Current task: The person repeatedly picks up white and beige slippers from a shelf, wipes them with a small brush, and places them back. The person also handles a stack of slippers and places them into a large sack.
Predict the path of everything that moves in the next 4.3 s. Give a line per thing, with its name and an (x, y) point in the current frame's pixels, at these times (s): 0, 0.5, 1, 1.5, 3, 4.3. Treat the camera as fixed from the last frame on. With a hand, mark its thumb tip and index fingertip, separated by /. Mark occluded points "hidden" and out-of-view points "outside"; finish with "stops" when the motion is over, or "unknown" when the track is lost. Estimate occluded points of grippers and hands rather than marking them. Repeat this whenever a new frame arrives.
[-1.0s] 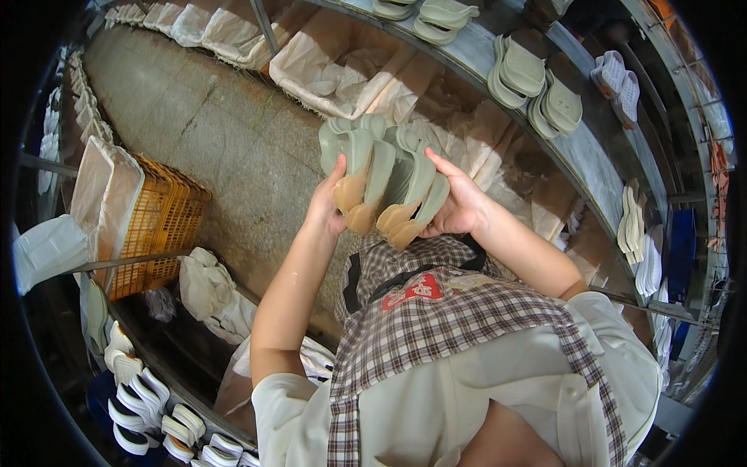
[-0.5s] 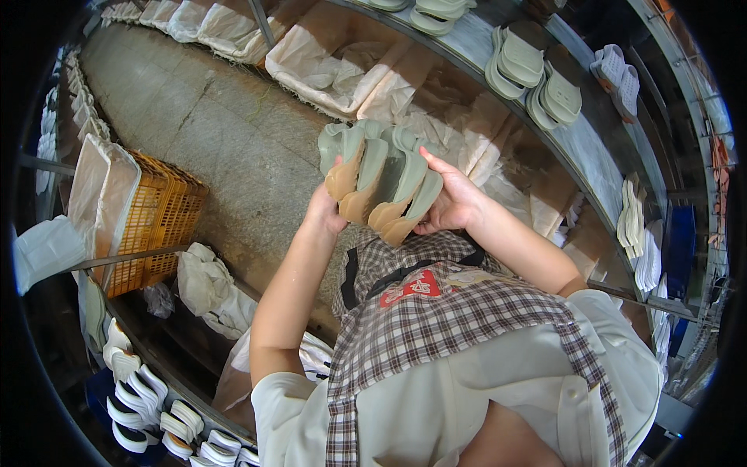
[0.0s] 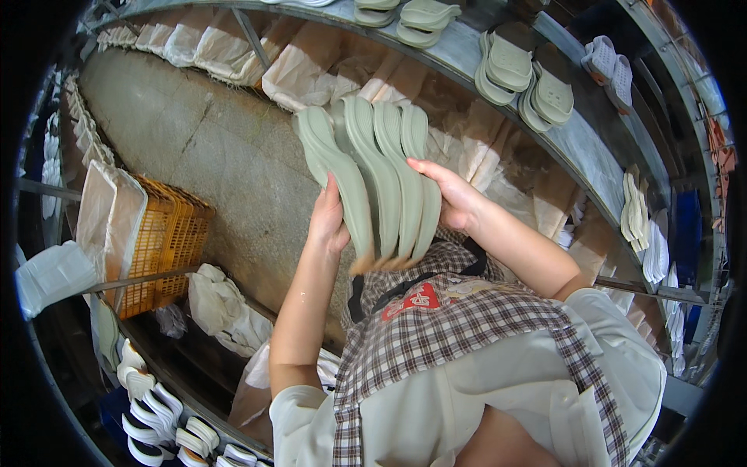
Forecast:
stack of green soles with tan treads: (373, 181) (358, 143) (353, 125) (390, 142) (344, 176) (415, 163)
left hand: (335, 172)/(355, 167) (331, 166)/(342, 145) (330, 172)/(341, 146) (329, 152)/(338, 130) (303, 188)/(332, 161) (290, 166)/(329, 130)
right hand: (412, 157)/(396, 169) (415, 182)/(424, 120) (418, 191)/(429, 112) (426, 168)/(432, 102) (433, 152)/(401, 137) (452, 169)/(414, 165)

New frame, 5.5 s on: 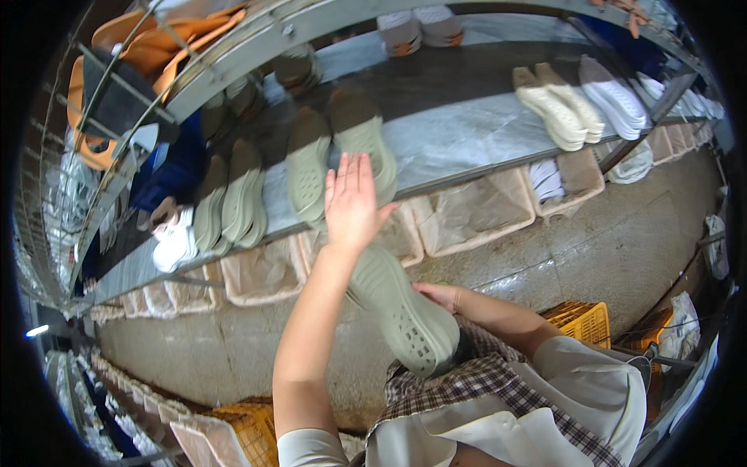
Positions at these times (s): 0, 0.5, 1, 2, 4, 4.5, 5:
stack of green soles with tan treads: (403, 309) (396, 304) (383, 284) (392, 232) (366, 232) hidden hidden
single pale green sole: (362, 146) (280, 320) hidden hidden hidden hidden hidden
stack of white soles with orange treads: (439, 26) (439, 26) hidden hidden (468, 80) (282, 322) (279, 392)
left hand: (386, 200)/(365, 158) (361, 399)/(330, 389) (391, 326)/(356, 308) (408, 318)/(399, 318) (398, 328)/(388, 307) (315, 320)/(290, 294) (300, 357)/(317, 337)
right hand: (406, 284)/(393, 300) (399, 284)/(390, 297) (380, 259)/(388, 266) (391, 244)/(374, 220) (524, 136)/(515, 132) (414, 340)/(398, 265) (297, 361)/(277, 340)

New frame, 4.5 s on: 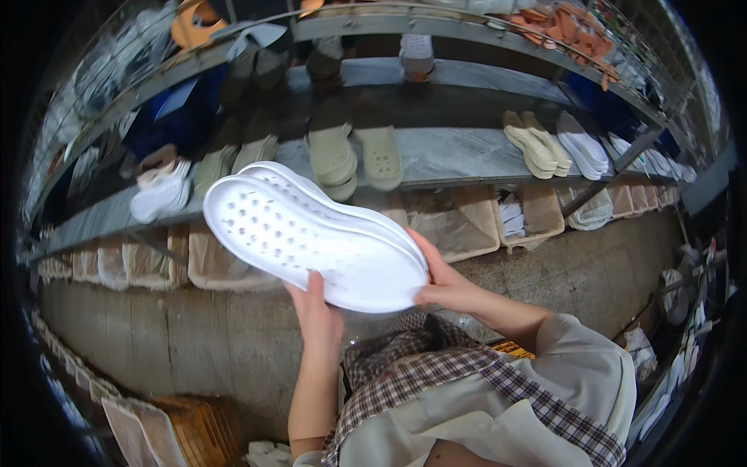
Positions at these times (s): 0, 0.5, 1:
stack of white soles with orange treads: (315, 239) (271, 340) (269, 343)
left hand: (319, 271)/(291, 249) (282, 323)/(303, 303) (279, 325)/(300, 303)
right hand: (414, 299)/(406, 230) (298, 306)/(279, 282) (287, 310)/(267, 293)

